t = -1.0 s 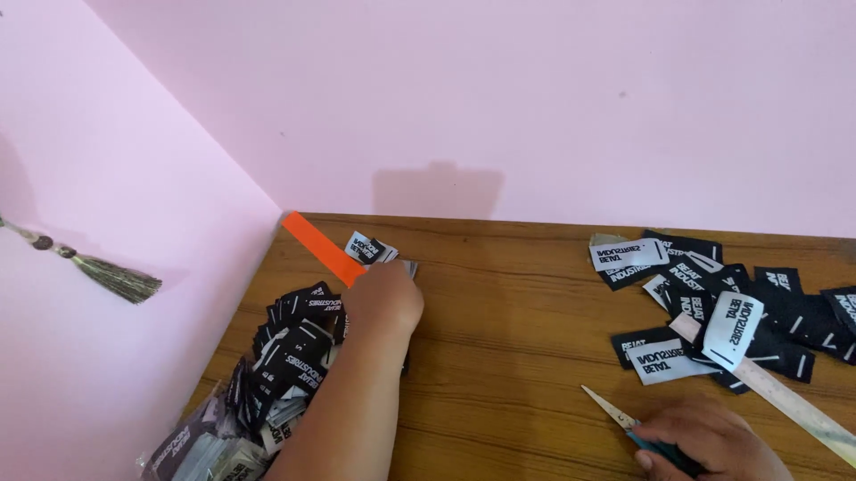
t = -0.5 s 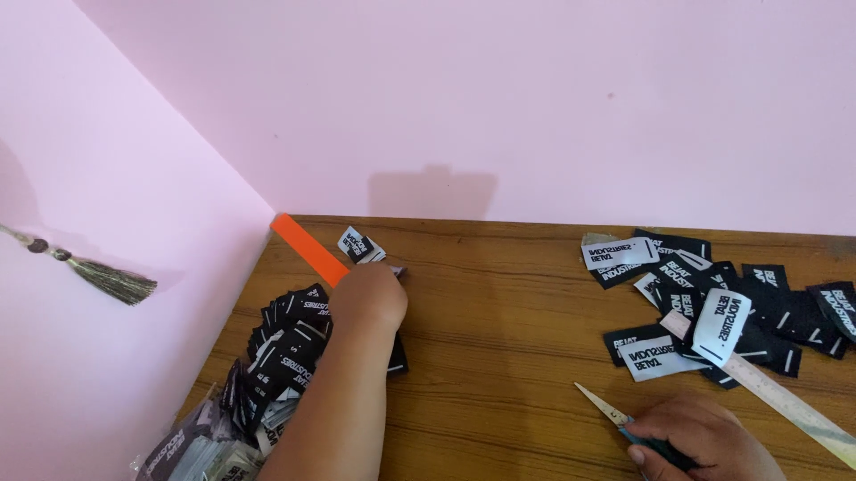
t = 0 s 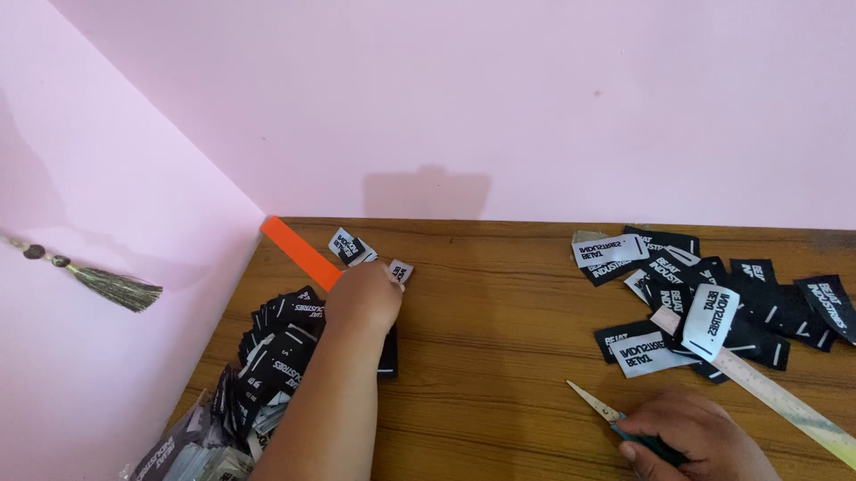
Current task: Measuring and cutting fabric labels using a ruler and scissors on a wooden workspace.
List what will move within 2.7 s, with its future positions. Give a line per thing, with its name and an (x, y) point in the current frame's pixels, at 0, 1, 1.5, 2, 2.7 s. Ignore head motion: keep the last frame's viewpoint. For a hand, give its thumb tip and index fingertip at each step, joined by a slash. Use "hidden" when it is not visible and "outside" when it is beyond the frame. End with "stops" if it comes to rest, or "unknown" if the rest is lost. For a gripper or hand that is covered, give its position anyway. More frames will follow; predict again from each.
black fabric label: hidden (386, 253) (437, 256) (496, 299) (508, 308)
pale pink and yellow ruler: (762, 389) (762, 389) (762, 389) (787, 410) outside
left hand: (391, 285)/(388, 294) (373, 261)/(377, 262) (428, 261)/(421, 231) (498, 280)/(504, 279) (513, 289)/(519, 291)
right hand: (623, 451)/(617, 425) (623, 451)/(617, 426) (615, 457)/(629, 408) (708, 394)/(720, 368) (749, 386)/(757, 388)

